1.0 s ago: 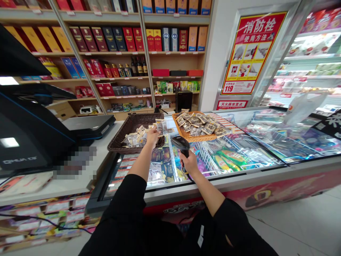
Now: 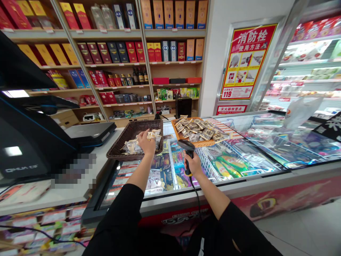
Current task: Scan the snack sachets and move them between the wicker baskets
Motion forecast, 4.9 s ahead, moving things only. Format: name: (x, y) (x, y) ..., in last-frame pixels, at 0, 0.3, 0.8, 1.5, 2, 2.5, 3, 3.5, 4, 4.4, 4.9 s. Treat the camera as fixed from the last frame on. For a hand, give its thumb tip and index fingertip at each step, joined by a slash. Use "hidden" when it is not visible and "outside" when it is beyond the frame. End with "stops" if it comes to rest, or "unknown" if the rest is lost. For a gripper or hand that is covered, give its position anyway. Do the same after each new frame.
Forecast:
black handheld barcode scanner: (188, 149) (211, 140) (215, 141) (215, 142) (181, 148) (173, 152) (176, 151) (208, 141) (207, 140) (207, 143) (174, 151)
clear and tan snack sachet: hidden hidden hidden (186, 123) (156, 133) (157, 134) (149, 134) hidden hidden hidden hidden
clear and tan snack sachet: hidden hidden hidden hidden hidden hidden hidden hidden (189, 133) (173, 130) (159, 133)
left hand: (150, 139)/(149, 129) (177, 137)/(183, 131) (206, 135)/(207, 129) (193, 128)/(193, 126) (161, 135)/(159, 133) (161, 136)/(160, 134) (150, 136)/(145, 128) (177, 137)/(181, 132) (193, 138)/(188, 138) (176, 130)/(174, 131) (161, 135)/(160, 135)
right hand: (184, 153)/(185, 155) (206, 143)/(208, 147) (211, 144)/(211, 147) (210, 145)/(211, 149) (178, 155)/(179, 156) (171, 160)/(172, 161) (174, 159)/(175, 160) (203, 144)/(206, 148) (203, 144)/(205, 147) (201, 147)/(203, 150) (173, 159)/(174, 160)

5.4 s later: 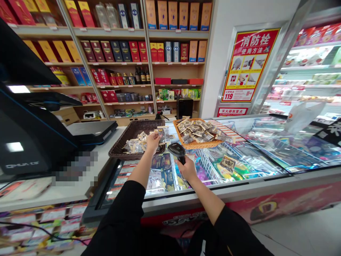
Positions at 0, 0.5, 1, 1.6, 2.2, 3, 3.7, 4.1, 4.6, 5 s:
black handheld barcode scanner: (178, 151) (193, 149) (206, 144) (198, 146) (179, 150) (182, 148) (188, 149) (188, 149) (199, 147) (250, 155)
clear and tan snack sachet: hidden hidden (187, 135) (168, 133) (165, 132) (164, 133) (156, 138) (154, 138) hidden hidden
left hand: (162, 135)/(160, 133) (156, 136)/(160, 131) (187, 137)/(186, 135) (166, 135)/(165, 136) (163, 136)/(162, 136) (162, 136)/(162, 135) (161, 146)/(160, 142) (156, 142)/(154, 133) (182, 136)/(185, 133) (229, 160)/(227, 158)
right hand: (176, 160)/(177, 161) (189, 153)/(191, 155) (202, 147)/(204, 150) (193, 151)/(195, 154) (177, 158)/(178, 157) (179, 157)/(180, 158) (185, 155)/(186, 157) (184, 154)/(186, 158) (195, 151)/(196, 155) (241, 156)/(243, 159)

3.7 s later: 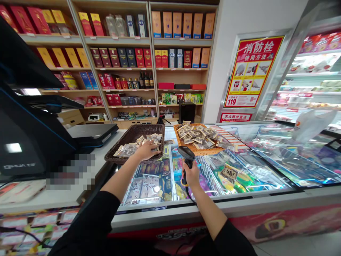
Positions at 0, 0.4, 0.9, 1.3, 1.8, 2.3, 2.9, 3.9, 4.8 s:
black handheld barcode scanner: (187, 156) (187, 156) (199, 154) (253, 166) (255, 168) (198, 156) (171, 156) (211, 149) (210, 149)
clear and tan snack sachet: (230, 173) (230, 173) (230, 173) (231, 171) (222, 162) (176, 140) (157, 139) hidden hidden
left hand: (159, 152)/(159, 147) (155, 147)/(154, 138) (181, 142)/(184, 138) (231, 170)/(229, 168) (218, 169)/(221, 165) (174, 138)/(173, 138) (158, 141)/(158, 140) (178, 139)/(182, 133) (189, 140)/(186, 140)
right hand: (183, 162)/(185, 165) (183, 161)/(185, 165) (194, 158)/(195, 162) (244, 166)/(246, 170) (247, 168)/(249, 171) (196, 163)/(197, 165) (170, 165)/(170, 165) (208, 151)/(209, 153) (207, 151)/(207, 153)

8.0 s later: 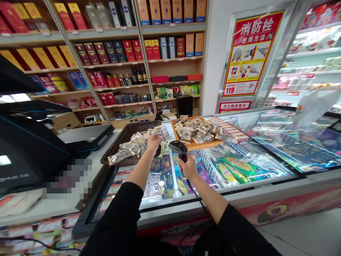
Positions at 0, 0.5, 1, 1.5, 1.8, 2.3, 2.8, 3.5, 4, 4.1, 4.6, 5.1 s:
black handheld barcode scanner: (180, 149) (180, 150) (186, 150) (203, 141) (207, 141) (207, 141) (181, 148) (180, 150) (178, 152) (178, 152) (186, 150) (207, 142)
clear and tan snack sachet: (162, 133) (163, 134) (151, 132) hidden hidden hidden hidden hidden hidden hidden hidden hidden
clear and tan snack sachet: hidden hidden hidden hidden (182, 127) (181, 125) (156, 134) (156, 135) (155, 134) (155, 133) (146, 136) hidden
left hand: (164, 135)/(161, 136) (164, 136)/(162, 135) (151, 137)/(146, 129) (163, 135)/(166, 127) (191, 137)/(186, 129) (183, 128)/(181, 127) (159, 139)/(158, 135) (158, 140)/(159, 136) (157, 139)/(158, 134) (156, 138)/(157, 132) (147, 141)/(142, 131) (166, 137)/(171, 130)
right hand: (177, 157)/(179, 158) (178, 159)/(178, 159) (182, 156)/(185, 158) (198, 145)/(200, 147) (202, 144)/(204, 147) (202, 144)/(204, 147) (178, 154)/(179, 155) (176, 160)/(177, 162) (174, 162)/(176, 167) (174, 163)/(176, 169) (182, 156)/(183, 159) (202, 146)/(204, 148)

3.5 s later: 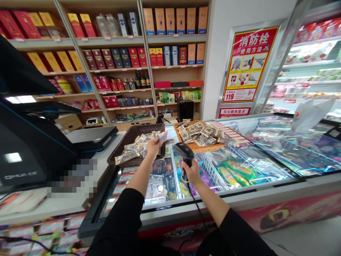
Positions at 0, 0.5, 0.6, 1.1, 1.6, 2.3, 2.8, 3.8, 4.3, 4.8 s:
black handheld barcode scanner: (185, 152) (183, 154) (183, 154) (191, 152) (211, 145) (218, 145) (185, 151) (201, 150) (216, 145) (217, 146)
clear and tan snack sachet: (161, 137) (161, 136) (160, 135) (152, 138) hidden hidden hidden hidden hidden hidden
clear and tan snack sachet: hidden hidden hidden hidden hidden (193, 136) (166, 134) (155, 137) hidden hidden
left hand: (163, 142)/(164, 138) (162, 141)/(163, 136) (161, 141)/(162, 135) (153, 142)/(148, 133) (171, 140)/(176, 133) (195, 138)/(193, 137) (167, 138)/(167, 139) (155, 141)/(155, 133) (197, 140)/(197, 138) (192, 137)/(192, 136)
right hand: (181, 162)/(182, 164) (180, 163)/(181, 168) (180, 164)/(182, 170) (187, 158)/(188, 160) (206, 148)/(208, 151) (213, 147)/(214, 150) (186, 159)/(186, 160) (197, 154)/(199, 157) (212, 149)/(214, 153) (212, 150)/(213, 153)

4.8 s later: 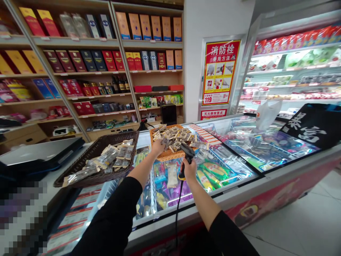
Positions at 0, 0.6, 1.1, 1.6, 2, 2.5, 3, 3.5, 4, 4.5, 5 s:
black handheld barcode scanner: (188, 153) (154, 163) (152, 165) (171, 160) (216, 155) (213, 155) (213, 159) (170, 157) (154, 160) (150, 163) (156, 161)
clear and tan snack sachet: (164, 142) (133, 147) (135, 147) (125, 146) hidden hidden hidden hidden hidden hidden hidden
clear and tan snack sachet: hidden hidden hidden hidden hidden hidden hidden (157, 158) (136, 144) (134, 146) (132, 147)
left hand: (166, 144)/(166, 144) (135, 150)/(134, 148) (135, 150)/(134, 148) (122, 152)/(124, 142) (177, 145)/(179, 142) unknown
right hand: (183, 157)/(185, 161) (151, 174)/(153, 174) (149, 176)/(151, 175) (166, 166)/(170, 169) (209, 157)/(212, 159) (209, 158)/(210, 160) (209, 161)/(210, 162) (166, 162)/(168, 161) (150, 167)/(153, 169) (147, 173)/(150, 173) (152, 170)/(155, 171)

